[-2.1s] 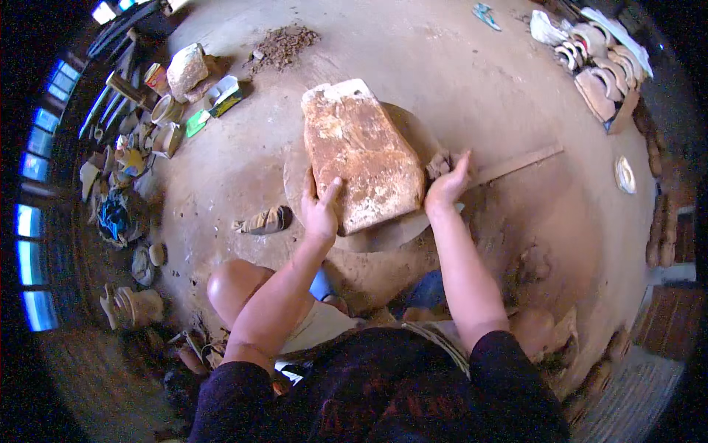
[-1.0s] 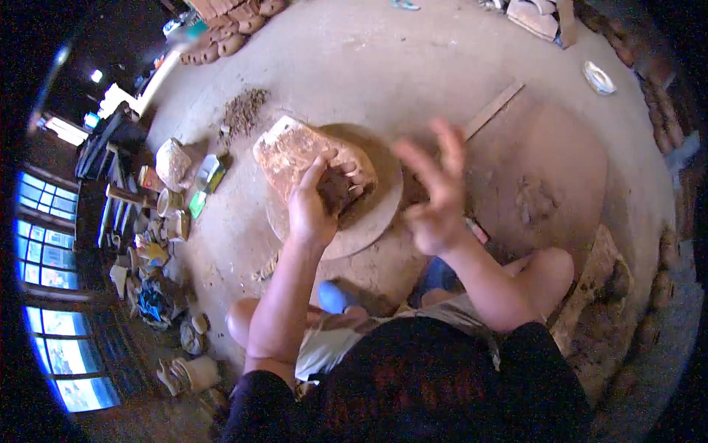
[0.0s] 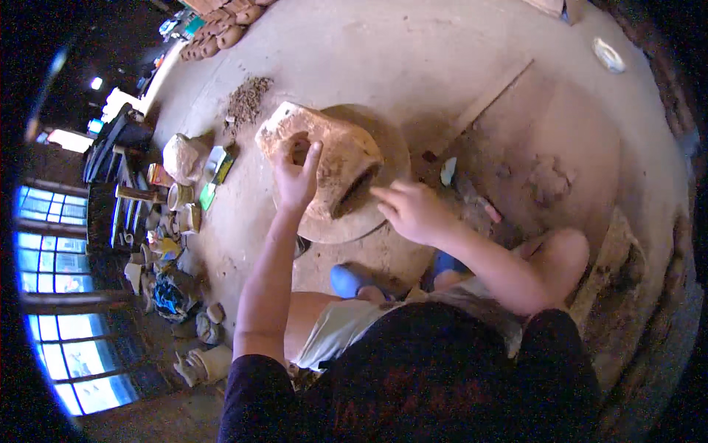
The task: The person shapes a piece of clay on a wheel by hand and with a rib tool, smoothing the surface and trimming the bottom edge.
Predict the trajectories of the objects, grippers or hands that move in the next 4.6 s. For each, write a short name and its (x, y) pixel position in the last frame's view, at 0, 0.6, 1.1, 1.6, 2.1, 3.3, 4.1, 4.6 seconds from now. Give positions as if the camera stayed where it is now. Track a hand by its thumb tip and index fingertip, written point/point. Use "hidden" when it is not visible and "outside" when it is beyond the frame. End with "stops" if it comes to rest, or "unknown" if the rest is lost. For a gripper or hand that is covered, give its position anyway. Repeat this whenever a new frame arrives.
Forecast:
stained plaster mold: (321, 157) (329, 156) (330, 155) stops
brown clay lump: (299, 150) (321, 160) (314, 160) (385, 209) (389, 211) (323, 156) (330, 156) (331, 151)
left hand: (317, 144)/(309, 135) (334, 159)/(323, 148) (328, 158)/(309, 131) (389, 183)/(389, 187) (393, 203)/(394, 203) (339, 158)/(325, 146) (359, 169)/(325, 141) (361, 161)/(324, 136)
right hand: (384, 209)/(373, 186) (365, 222)/(347, 211) (376, 205)/(372, 183) (402, 222)/(400, 203) (403, 225)/(399, 202) (368, 230)/(358, 204) (356, 233)/(346, 212) (369, 219)/(360, 202)

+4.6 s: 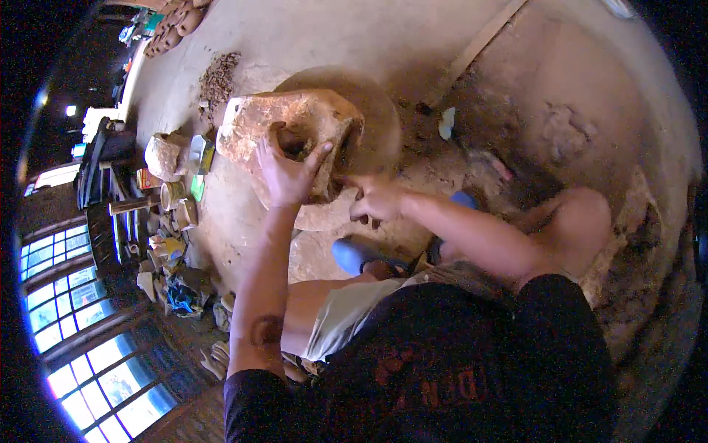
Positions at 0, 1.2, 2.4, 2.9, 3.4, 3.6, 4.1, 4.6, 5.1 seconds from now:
stained plaster mold: (291, 144) (299, 142) (294, 143) (296, 129) (290, 125) (291, 123) (287, 135) stops
brown clay lump: (291, 142) (381, 196) (260, 131) (294, 118) (293, 116) (295, 115) (293, 125) stops
left hand: (329, 145)/(281, 125) (372, 181)/(352, 141) (256, 122)/(274, 123) (305, 113)/(284, 107) (303, 112)/(283, 109) (306, 111)/(287, 107) (304, 123)/(288, 116) stops
right hand: (349, 211)/(338, 189) (381, 214)/(387, 179) (376, 154)/(379, 140) (358, 129)/(366, 108) (357, 97)/(360, 80) (364, 95)/(362, 86) (356, 115)/(365, 101) (378, 135)/(371, 119) (362, 137)/(369, 123)

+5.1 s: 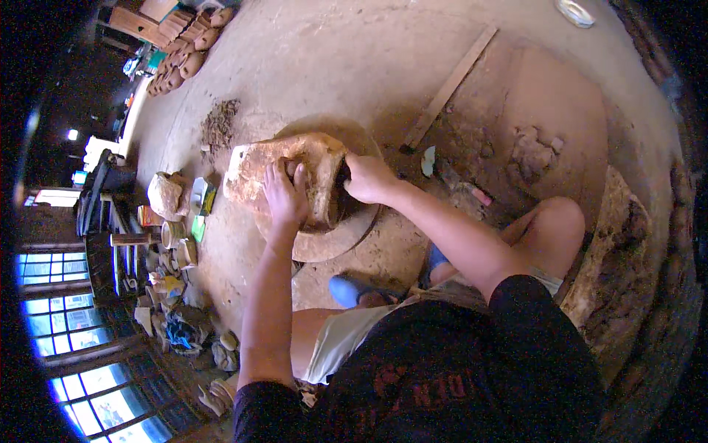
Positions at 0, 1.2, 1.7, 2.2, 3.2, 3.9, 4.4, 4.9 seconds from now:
brown clay lump: (291, 169) hidden hidden hidden (388, 159) (384, 197) (382, 193) (379, 218)
right hand: (346, 180)/(351, 167) (538, 153)/(552, 154) (535, 148)/(541, 148) (547, 160)/(548, 158) (389, 202)/(385, 105) (380, 196)/(389, 170) (401, 206)/(401, 187) (394, 236)/(411, 216)

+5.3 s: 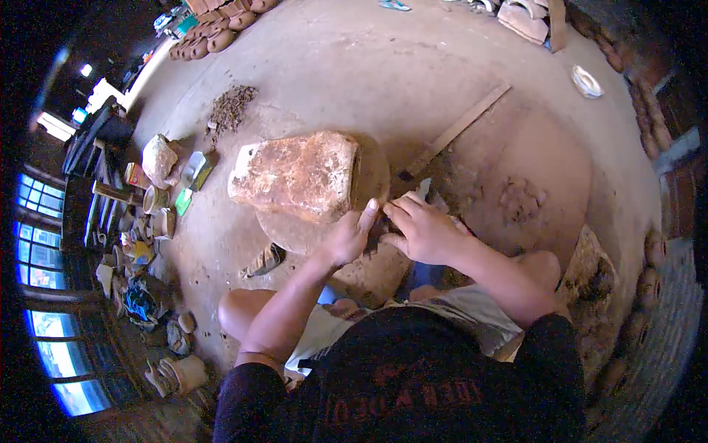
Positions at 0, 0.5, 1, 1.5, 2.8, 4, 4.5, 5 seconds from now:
brown clay lump: (379, 225) (392, 223) (327, 222) (341, 235) (395, 251) (299, 166) (313, 177) (313, 177)
rolled clay coil: hidden hidden hidden hidden hidden (446, 211) (365, 189) (399, 220)
left hand: (377, 202)/(374, 237) (397, 221)/(388, 217) (309, 206)/(320, 209) (288, 195)/(355, 187) (363, 205)/(413, 240) (305, 169)/(285, 160) (351, 158)/(371, 154) (382, 201)/(397, 142)
right hand: (388, 238)/(386, 206) (397, 224)/(395, 212) (559, 125)/(565, 109) (330, 263)/(319, 212) (383, 256)/(401, 234) (436, 198)/(435, 221) (396, 238)/(389, 171) (429, 220)/(419, 159)

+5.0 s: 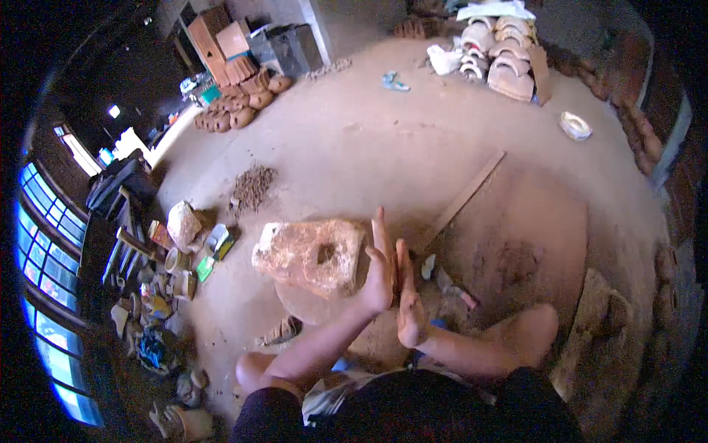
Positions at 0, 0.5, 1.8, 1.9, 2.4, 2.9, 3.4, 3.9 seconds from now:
brown clay lump: (326, 254) (326, 254) (326, 254) (326, 254) (311, 255) stops
rolled clay coil: (395, 282) (409, 289) (388, 284) (396, 283) (371, 270) (364, 272) stops
left hand: (378, 266)/(392, 221) (403, 294)/(416, 247) (376, 270)/(371, 240) (381, 273)/(371, 238) (325, 257)/(306, 237) (322, 261)/(309, 238) stops
right hand: (417, 279)/(410, 233) (438, 277)/(416, 251) (407, 267)/(385, 257) (408, 261)/(386, 251) (372, 257)/(368, 260) (369, 256)/(362, 261) (366, 256)/(360, 264) (366, 251)/(361, 259)

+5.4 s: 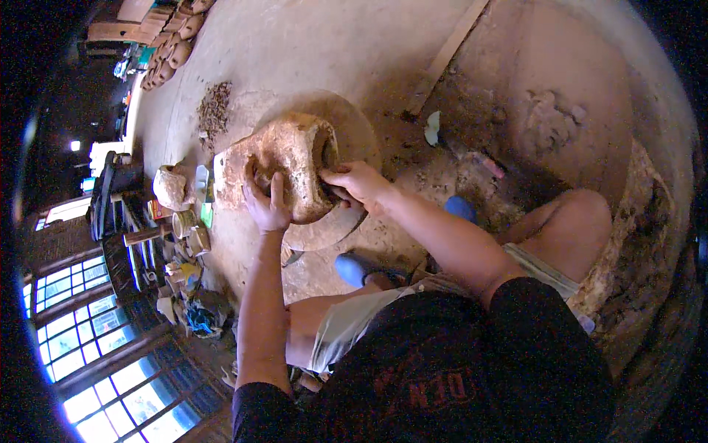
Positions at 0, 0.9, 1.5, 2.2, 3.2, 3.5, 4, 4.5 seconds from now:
right hand: (320, 173)/(326, 186) (331, 205)/(332, 195) (349, 181)/(342, 174) (336, 227)/(326, 222) (344, 153)/(354, 153) (334, 157)/(344, 152) (348, 200)/(351, 193) (338, 201)/(356, 191)

